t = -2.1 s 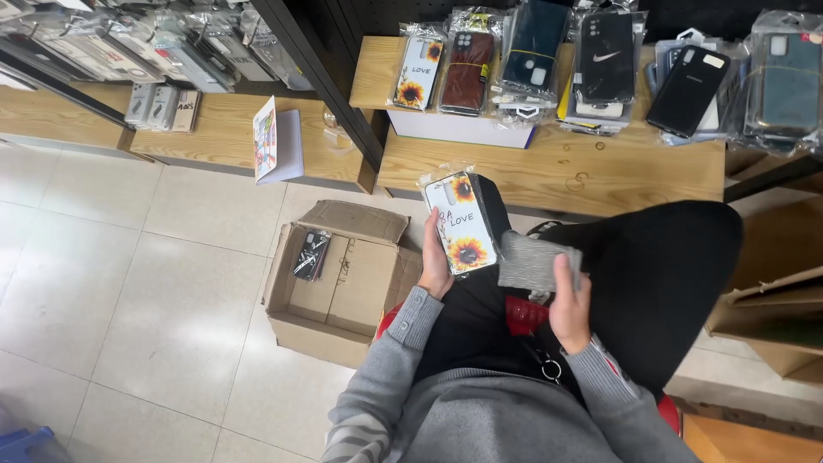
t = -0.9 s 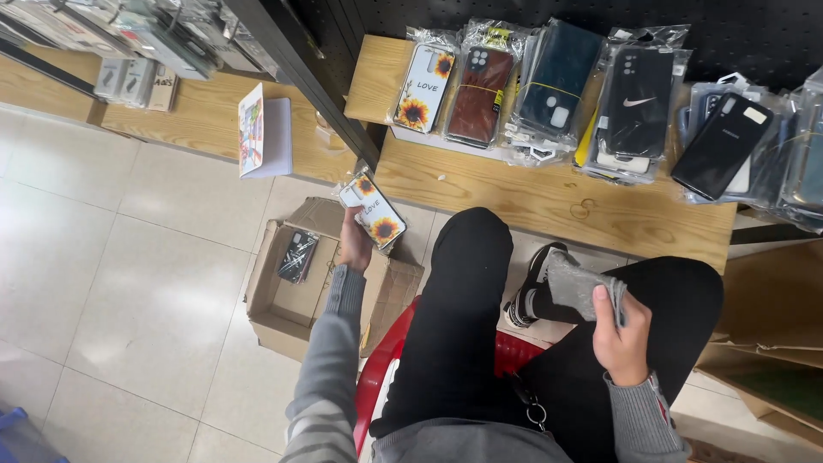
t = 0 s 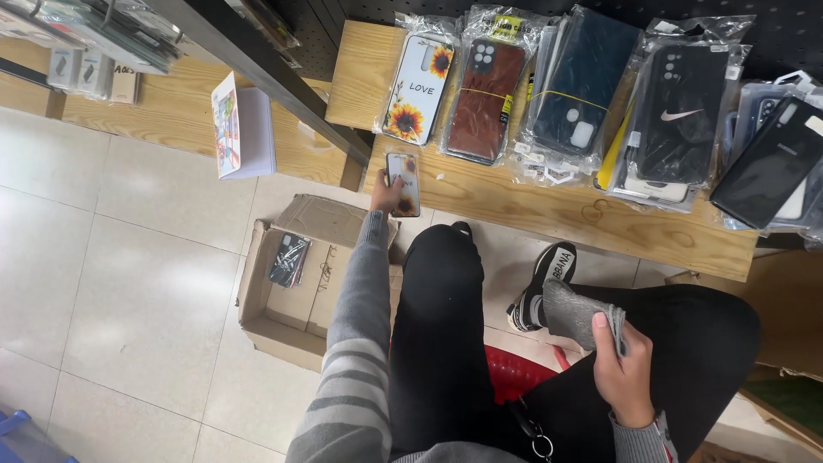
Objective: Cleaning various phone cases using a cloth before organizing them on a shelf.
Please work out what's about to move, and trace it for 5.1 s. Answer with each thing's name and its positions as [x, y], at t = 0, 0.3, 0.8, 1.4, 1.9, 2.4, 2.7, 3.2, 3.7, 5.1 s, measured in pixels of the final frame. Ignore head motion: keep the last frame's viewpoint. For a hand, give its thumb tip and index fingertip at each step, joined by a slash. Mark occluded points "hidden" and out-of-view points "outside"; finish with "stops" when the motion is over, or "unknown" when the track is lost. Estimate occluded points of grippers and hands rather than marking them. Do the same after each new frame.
white sunflower LOVE phone case: [403, 184] [406, 181] [407, 186] [416, 193] stops
white sunflower LOVE phone case: [418, 87] [418, 87] [418, 87] [418, 87] [418, 87] [422, 97] [427, 96] [412, 93] [520, 245] [541, 292]
grey cleaning cloth: [581, 316] [582, 320] [582, 323] [584, 333] [594, 338] [593, 344] [593, 344] [590, 343] [611, 329] [575, 332]
left hand: [400, 178]/[393, 175] [404, 176]/[399, 167] [400, 177]/[381, 158] [382, 142]/[375, 129] [446, 111]/[405, 93] [442, 115]/[397, 88] [446, 117]/[406, 97] [439, 95]/[413, 82] [522, 243]/[527, 227] [531, 282]/[566, 273]
right hand: [598, 318]/[601, 351] [600, 323]/[603, 359] [598, 325]/[603, 360] [601, 331]/[615, 368] [611, 334]/[598, 363] [608, 334]/[595, 364] [609, 333]/[595, 365] [606, 337]/[594, 367] [634, 338]/[611, 358] [565, 367]/[561, 330]

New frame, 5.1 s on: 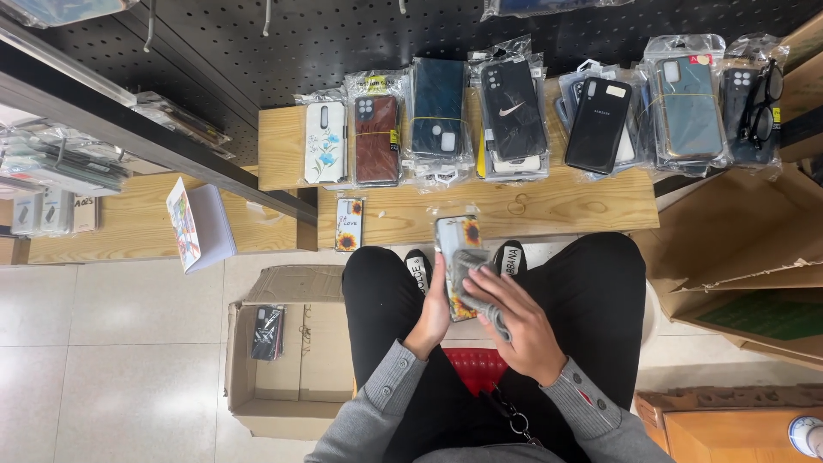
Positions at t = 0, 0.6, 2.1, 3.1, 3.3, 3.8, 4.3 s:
white sunflower LOVE phone case: [460, 266] [468, 271] [459, 265] [470, 271] [484, 282] [458, 266] [487, 283]
grey cleaning cloth: [478, 282] [486, 274] [477, 286] [495, 272] [509, 266] [482, 281] [509, 269]
left hand: [439, 256]/[473, 244] [449, 252]/[474, 243] [437, 254]/[465, 243] [447, 256]/[477, 244] [465, 259]/[497, 260] [429, 251]/[460, 244] [478, 264]/[506, 269]
right hand: [481, 314]/[466, 283] [483, 307]/[468, 278] [482, 316]/[465, 293] [496, 301]/[482, 274] [508, 295]/[496, 264] [492, 314]/[474, 291] [508, 299]/[495, 268]

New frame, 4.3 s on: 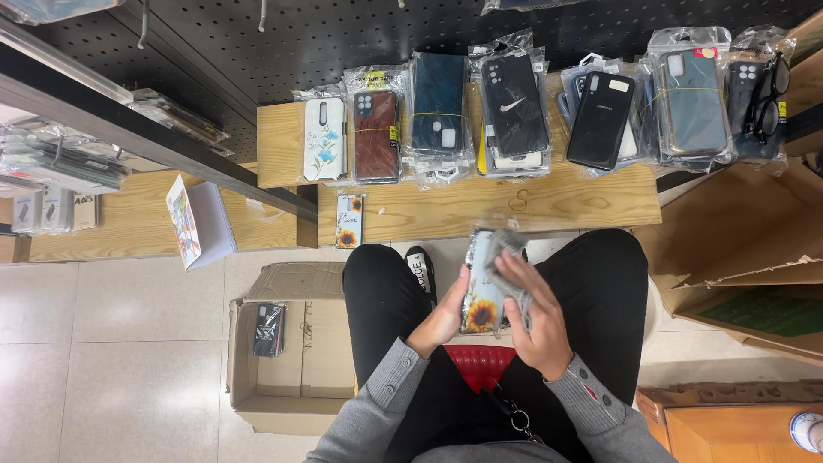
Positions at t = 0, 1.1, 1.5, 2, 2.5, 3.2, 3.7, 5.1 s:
white sunflower LOVE phone case: [487, 280] [490, 285] [484, 280] [457, 260] [489, 282] [467, 267] [461, 263] [493, 285]
grey cleaning cloth: [509, 266] [504, 277] [490, 288] [470, 291] [513, 267] [478, 280] [486, 276] [513, 263]
left hand: [478, 262]/[507, 266] [473, 266]/[511, 263] [459, 255]/[500, 257] [430, 254]/[458, 237] [477, 263]/[503, 262] [458, 256]/[469, 237] [447, 252]/[466, 237] [475, 273]/[506, 264]
right hand: [509, 296]/[496, 266] [502, 299]/[489, 269] [494, 308]/[476, 279] [481, 320]/[463, 293] [514, 297]/[503, 266] [484, 316]/[467, 289] [495, 308]/[478, 285] [516, 296]/[504, 262]

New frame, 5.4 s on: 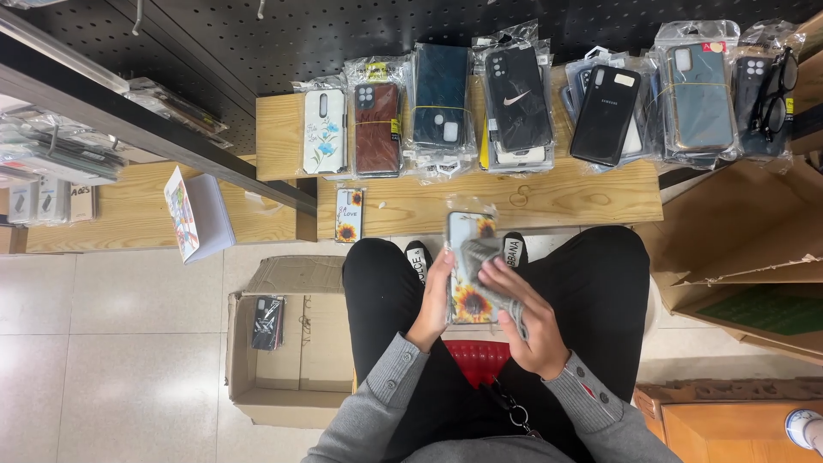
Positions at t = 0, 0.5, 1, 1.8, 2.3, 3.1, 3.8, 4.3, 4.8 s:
white sunflower LOVE phone case: [472, 266] [440, 244] [487, 274] [500, 286] [475, 261] [322, 252] [342, 212] stops
grey cleaning cloth: [486, 269] [537, 285] [534, 273] [516, 277] [492, 287] [502, 286] [506, 282] [501, 264] [478, 233]
left hand: [456, 256]/[473, 233] [412, 241]/[427, 228] [489, 273]/[492, 246] [499, 268]/[510, 257] [468, 241]/[475, 239] [338, 253]/[303, 250] [357, 214]/[318, 206] [374, 227]/[379, 203] [475, 249]/[460, 259]
right hand: [500, 306]/[481, 280] [572, 289]/[549, 288] [546, 288]/[523, 256] [521, 290]/[508, 258] [495, 303]/[479, 279] [522, 278]/[537, 309] [528, 274]/[521, 299] [518, 257]/[498, 274] [570, 163]/[573, 155]

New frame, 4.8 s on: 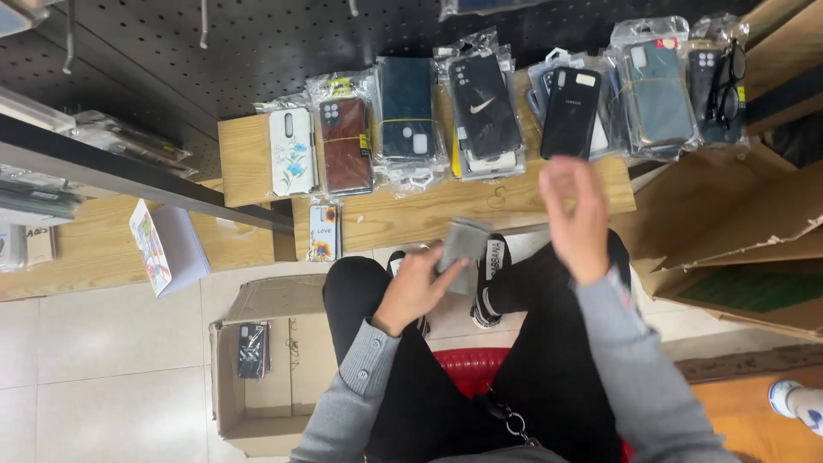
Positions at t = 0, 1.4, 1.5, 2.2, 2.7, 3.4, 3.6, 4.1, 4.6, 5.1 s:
grey cleaning cloth: [463, 250] [466, 261] [468, 260] [469, 260] [468, 259] [468, 259] [467, 259] [452, 238] [481, 231] [484, 233]
stack of phone cases topped by a black Samsung case: [570, 113] [566, 119] [565, 117] [564, 116] [571, 108] [574, 96] [564, 109] [564, 118] stops
left hand: [461, 266]/[447, 278] [469, 272]/[444, 285] [469, 272]/[446, 285] [469, 273]/[446, 285] [470, 273]/[447, 285] [469, 271]/[442, 279] [468, 272]/[447, 283] [450, 256]/[454, 256] [416, 236]/[421, 227] [311, 179]/[273, 183]
right hand: [546, 173]/[548, 164] [533, 158]/[579, 123] [532, 154]/[579, 120] [538, 156]/[581, 111] [557, 138]/[580, 111] [565, 129]/[590, 101] [542, 148]/[571, 110] [509, 207]/[499, 198] [489, 218]/[479, 225] [480, 221]/[476, 220]

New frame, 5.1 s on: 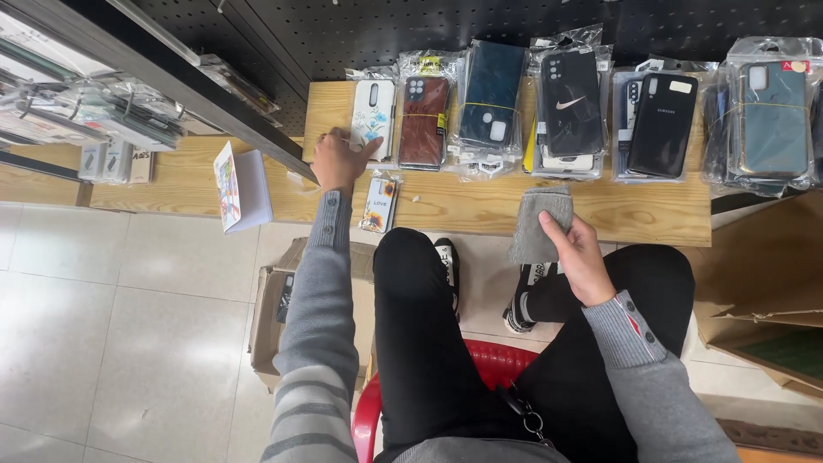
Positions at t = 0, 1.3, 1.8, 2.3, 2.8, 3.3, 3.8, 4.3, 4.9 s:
grey cleaning cloth: [541, 225] [544, 220] [527, 236] [486, 265] [515, 243] [545, 227] [488, 260] [507, 252] [505, 252]
white phone case with blue flowers: [372, 120] [505, 240] [506, 239] [483, 224] [509, 247] [513, 255] [480, 222] [500, 233] [514, 243]
left hand: [383, 143]/[347, 140] [486, 239]/[523, 238] [485, 242]/[520, 235] [457, 227]/[489, 219] [470, 233]/[514, 241] [461, 232]/[508, 234] [459, 228]/[474, 212] [502, 271]/[497, 227] [501, 279]/[517, 248]
right hand: [541, 212]/[536, 211] [544, 222]/[542, 219] [538, 237]/[526, 230] [495, 267]/[483, 264] [520, 249]/[514, 245] [548, 229]/[544, 233] [502, 265]/[486, 255] [516, 254]/[505, 250] [514, 253]/[506, 250]

